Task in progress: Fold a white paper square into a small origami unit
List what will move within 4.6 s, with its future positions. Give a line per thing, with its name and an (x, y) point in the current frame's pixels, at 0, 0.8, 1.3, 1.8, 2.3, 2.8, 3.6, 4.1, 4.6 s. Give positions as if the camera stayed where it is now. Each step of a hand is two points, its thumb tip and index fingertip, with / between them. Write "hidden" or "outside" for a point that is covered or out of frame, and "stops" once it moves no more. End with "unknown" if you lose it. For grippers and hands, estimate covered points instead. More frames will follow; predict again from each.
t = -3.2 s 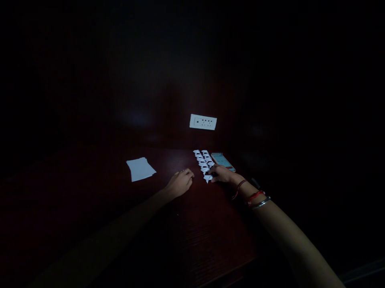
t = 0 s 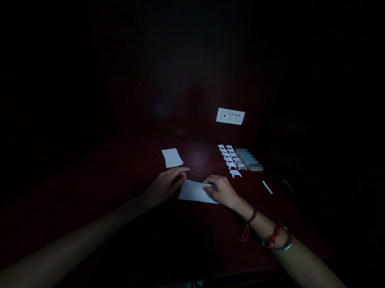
white paper sheet: (198, 192) (209, 197) (213, 199) (210, 203) stops
left hand: (185, 178)/(190, 170) (191, 193)/(198, 185) (190, 197)/(198, 189) (187, 195)/(196, 190) (186, 196)/(198, 189) stops
right hand: (205, 187)/(202, 187) (209, 181)/(206, 178) (209, 188)/(202, 188) (208, 196)/(199, 198) (207, 196)/(200, 198) (207, 196)/(200, 198) (209, 194)/(199, 195) (206, 190)/(197, 188) (212, 193)/(207, 193)

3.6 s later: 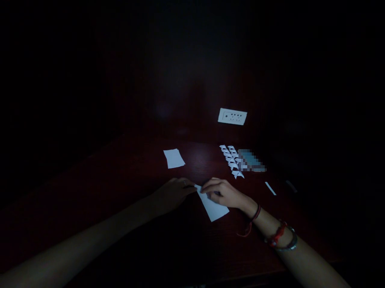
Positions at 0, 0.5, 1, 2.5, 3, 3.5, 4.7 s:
white paper sheet: (212, 204) (214, 204) (211, 202) (211, 207) (204, 196) (212, 205) (208, 203)
left hand: (187, 194)/(198, 190) (187, 195)/(199, 190) (185, 193)/(197, 190) (196, 187)/(198, 188) (186, 182)/(187, 185) (189, 187)/(190, 190) (194, 188)/(201, 181)
right hand: (211, 193)/(200, 194) (208, 189)/(198, 187) (213, 192)/(209, 193) (204, 187)/(202, 188) (217, 185)/(216, 186) (207, 190)/(205, 192) (207, 187)/(205, 189)

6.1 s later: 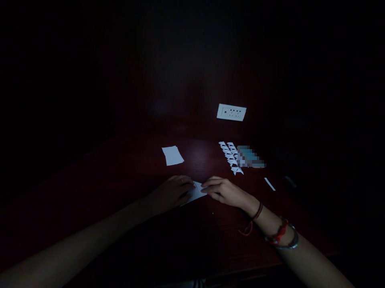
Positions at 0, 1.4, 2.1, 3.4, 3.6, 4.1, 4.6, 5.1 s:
left hand: (192, 195)/(199, 189) (191, 195)/(199, 187) (190, 196)/(200, 188) (187, 194)/(196, 187) (191, 196)/(198, 184) (193, 181)/(194, 185) (198, 186)/(198, 191) (193, 183)/(192, 189)
right hand: (210, 194)/(201, 194) (210, 196)/(201, 197) (209, 193)/(199, 187) (218, 192)/(221, 196) (213, 186)/(209, 183) (207, 188)/(204, 187) (204, 188)/(203, 190) (207, 190)/(208, 193)

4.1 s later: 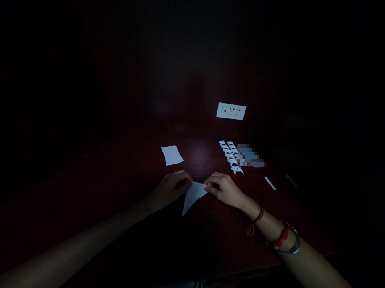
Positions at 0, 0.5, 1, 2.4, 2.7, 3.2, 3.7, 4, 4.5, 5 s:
white paper sheet: (194, 194) (196, 201) (193, 196) (194, 203) (193, 204) (191, 208) (193, 203) (193, 202) (197, 196) (196, 191)
left hand: (192, 182)/(193, 186) (197, 186)/(197, 192) (192, 184)/(191, 190) (194, 199)/(198, 194) (195, 196)/(196, 197) (189, 200)/(189, 196) (193, 198)/(195, 192) (194, 192)/(196, 195) (189, 192)/(193, 189) (189, 205)/(189, 197)
right hand: (206, 188)/(204, 188) (203, 188)/(202, 191) (207, 191)/(207, 194) (209, 197)/(201, 197) (208, 196)/(203, 196) (207, 193)/(203, 194) (204, 197)/(199, 191) (203, 192)/(199, 193) (208, 187)/(206, 189) (208, 199)/(206, 198)

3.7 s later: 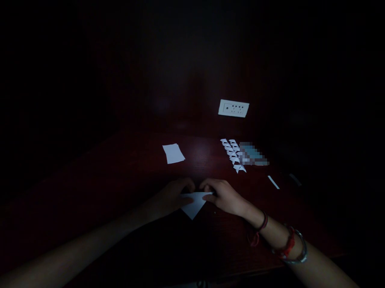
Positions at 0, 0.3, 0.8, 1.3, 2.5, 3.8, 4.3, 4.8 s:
white paper sheet: (194, 203) (194, 203) (198, 196) (197, 191) (202, 185) (205, 198) (207, 183) (203, 191)
left hand: (194, 198)/(196, 192) (195, 192)/(197, 195) (190, 192)/(194, 189) (189, 205)/(190, 197) (187, 186)/(195, 179) (192, 185)/(193, 187) (197, 201)/(204, 194) (192, 196)/(202, 190)
right hand: (205, 198)/(200, 191) (205, 192)/(200, 193) (209, 187)/(208, 189) (209, 199)/(208, 198) (215, 185)/(208, 176) (203, 194)/(197, 185) (208, 186)/(208, 181) (209, 186)/(205, 184)

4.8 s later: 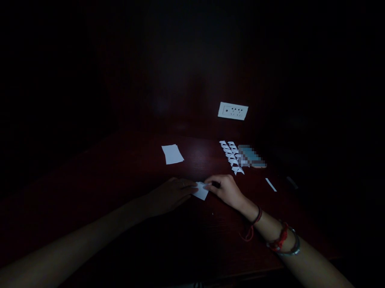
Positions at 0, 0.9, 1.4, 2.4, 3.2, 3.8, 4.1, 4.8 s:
right hand: (207, 186)/(203, 184) (208, 198)/(202, 199) (210, 203)/(204, 203) (210, 192)/(206, 192) (210, 188)/(204, 182) (208, 185)/(206, 174) (208, 183)/(207, 169) (210, 191)/(202, 192)

